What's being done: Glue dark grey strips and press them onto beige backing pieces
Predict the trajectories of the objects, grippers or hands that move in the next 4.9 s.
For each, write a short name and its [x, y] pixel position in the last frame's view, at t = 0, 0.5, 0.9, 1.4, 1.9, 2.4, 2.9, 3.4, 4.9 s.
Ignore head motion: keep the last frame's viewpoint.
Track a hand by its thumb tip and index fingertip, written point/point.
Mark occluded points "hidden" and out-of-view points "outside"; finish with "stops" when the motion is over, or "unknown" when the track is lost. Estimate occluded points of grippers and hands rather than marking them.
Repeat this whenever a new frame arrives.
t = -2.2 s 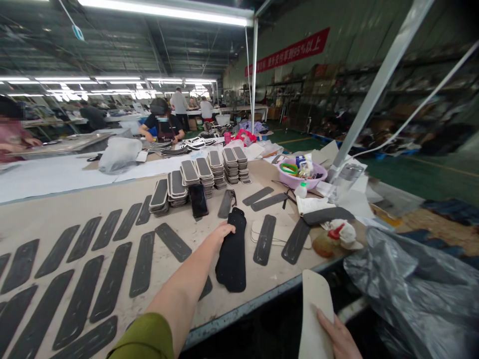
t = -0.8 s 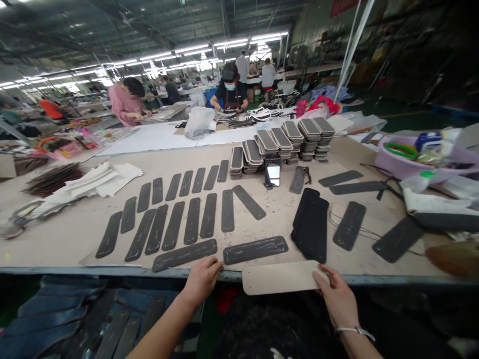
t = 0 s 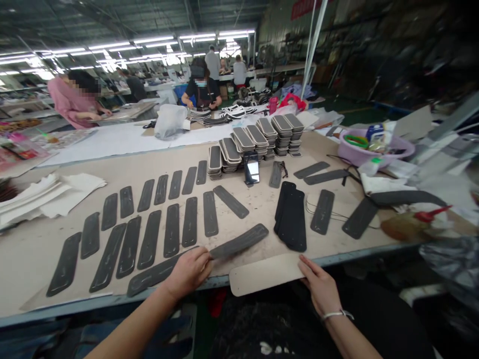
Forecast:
beige backing piece: [267, 273] [248, 261] stops
dark grey strip: [239, 242] [235, 259] [235, 260] [237, 270] [245, 263] [252, 264] [255, 265] [250, 265] [247, 263]
left hand: [209, 261]/[211, 262] [194, 258]/[197, 259] [196, 264]/[195, 269] [194, 276]/[191, 282] [214, 257]/[210, 266] [214, 257]/[214, 264] [217, 261]/[215, 263] stops
right hand: [298, 262]/[298, 257] [276, 264]/[280, 246] [286, 283]/[284, 261] [289, 269]/[285, 275] [286, 259]/[288, 269] [288, 261]/[289, 273] [289, 262]/[289, 273] [289, 263]/[287, 270] [273, 263]/[272, 251]

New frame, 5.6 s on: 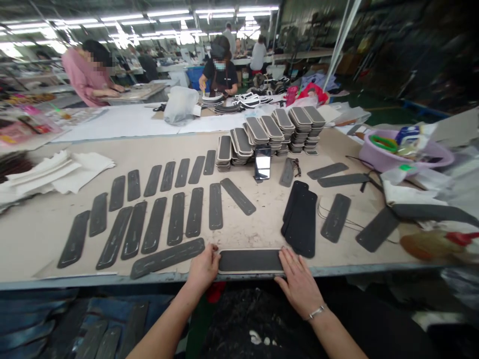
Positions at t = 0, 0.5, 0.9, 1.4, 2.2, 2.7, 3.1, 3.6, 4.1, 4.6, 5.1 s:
beige backing piece: [251, 261] [251, 261] [251, 261] [251, 261] [262, 278] [276, 262] [281, 231] [281, 230] [281, 230] [284, 226] [274, 211]
dark grey strip: [251, 260] [251, 260] [251, 260] [251, 260] [262, 278] [275, 261] [281, 231] [281, 230] [281, 230] [284, 226] [275, 210]
left hand: [215, 256]/[215, 251] [271, 286]/[262, 254] [233, 284]/[231, 254] [229, 263]/[231, 251] [238, 278]/[236, 276] [257, 258]/[253, 260] [266, 227]/[262, 229] [246, 226]/[246, 228] [251, 217]/[250, 218] [276, 248]/[269, 225] [276, 228]/[265, 215]
right hand: [277, 274]/[279, 252] [276, 279]/[279, 254] [276, 275]/[279, 252] [279, 275]/[281, 252] [301, 260]/[291, 259] [315, 240]/[309, 245] [317, 214]/[315, 216] [342, 247]/[337, 244] [342, 262]/[338, 257] [302, 248]/[308, 233] [297, 247]/[293, 235]

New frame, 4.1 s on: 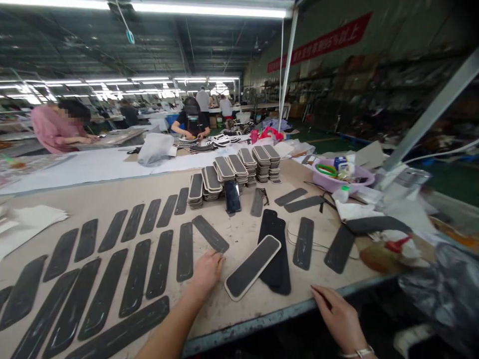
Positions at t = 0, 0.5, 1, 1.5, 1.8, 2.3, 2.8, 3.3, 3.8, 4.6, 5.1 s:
beige backing piece: [253, 267] [256, 262] [244, 247] [242, 250] stops
dark grey strip: [253, 267] [256, 262] [244, 246] [242, 249] stops
beige backing piece: hidden [274, 249] [274, 249] [281, 277] [244, 299] [236, 305] [230, 306] stops
dark grey strip: [210, 233] [210, 233] [210, 233] [210, 233] [211, 234] [209, 230] [215, 277] [224, 316] [234, 303] stops
left hand: [223, 257]/[223, 258] [251, 292]/[242, 263] [249, 266]/[238, 252] [219, 257]/[219, 256] [222, 255]/[220, 260] [216, 247]/[216, 250] [177, 284]/[178, 277] [175, 318]/[175, 322] [195, 306]/[189, 318] [193, 313]/[191, 322] [195, 311]/[190, 324]
right hand: [315, 295]/[312, 289] [277, 285]/[280, 266] [273, 285]/[267, 272] [300, 281]/[297, 274] [289, 292]/[282, 294] [275, 305]/[277, 312] [262, 284]/[253, 279] [272, 316]/[274, 314] [276, 301]/[276, 299] stops

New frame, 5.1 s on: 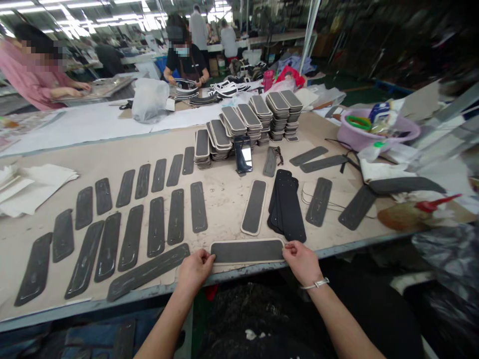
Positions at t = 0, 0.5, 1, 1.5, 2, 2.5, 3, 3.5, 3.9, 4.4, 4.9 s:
beige backing piece: [247, 252] [247, 252] [247, 252] [247, 252] [247, 252] [247, 252] [247, 252] [247, 252] [247, 252] [247, 252] [250, 267]
dark grey strip: [247, 251] [246, 252] [255, 251] [247, 251] [247, 251] [247, 251] [247, 251] [247, 251] [247, 251] [247, 251] [249, 261]
left hand: [212, 255]/[208, 264] [209, 253]/[207, 248] [238, 246]/[240, 244] [237, 247]/[239, 244] [237, 246]/[239, 244] [236, 246]/[240, 242] [234, 246]/[239, 241] [261, 277]/[253, 249] [225, 274]/[222, 250] [221, 255]/[222, 253] [224, 264]/[222, 264]
right hand: [286, 249]/[285, 249] [285, 249]/[284, 250] [287, 247]/[283, 241] [257, 243]/[255, 242] [257, 242]/[256, 242] [258, 247]/[255, 235] [256, 266]/[261, 243] [264, 269]/[267, 245] [260, 266]/[265, 243] [269, 272]/[271, 247] [285, 271]/[284, 249]

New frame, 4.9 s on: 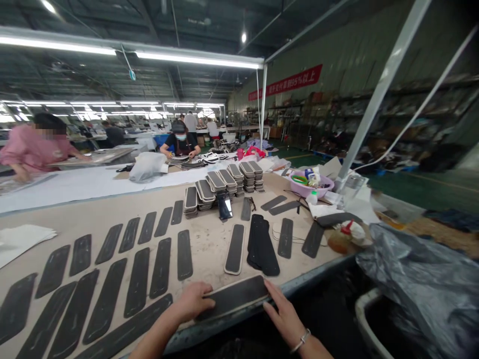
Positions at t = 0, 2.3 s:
beige backing piece: [233, 297] [232, 251]
dark grey strip: [233, 297] [232, 250]
left hand: [210, 303]/[208, 304] [221, 305]/[224, 304]
right hand: [266, 303]/[263, 283] [266, 279]/[264, 273]

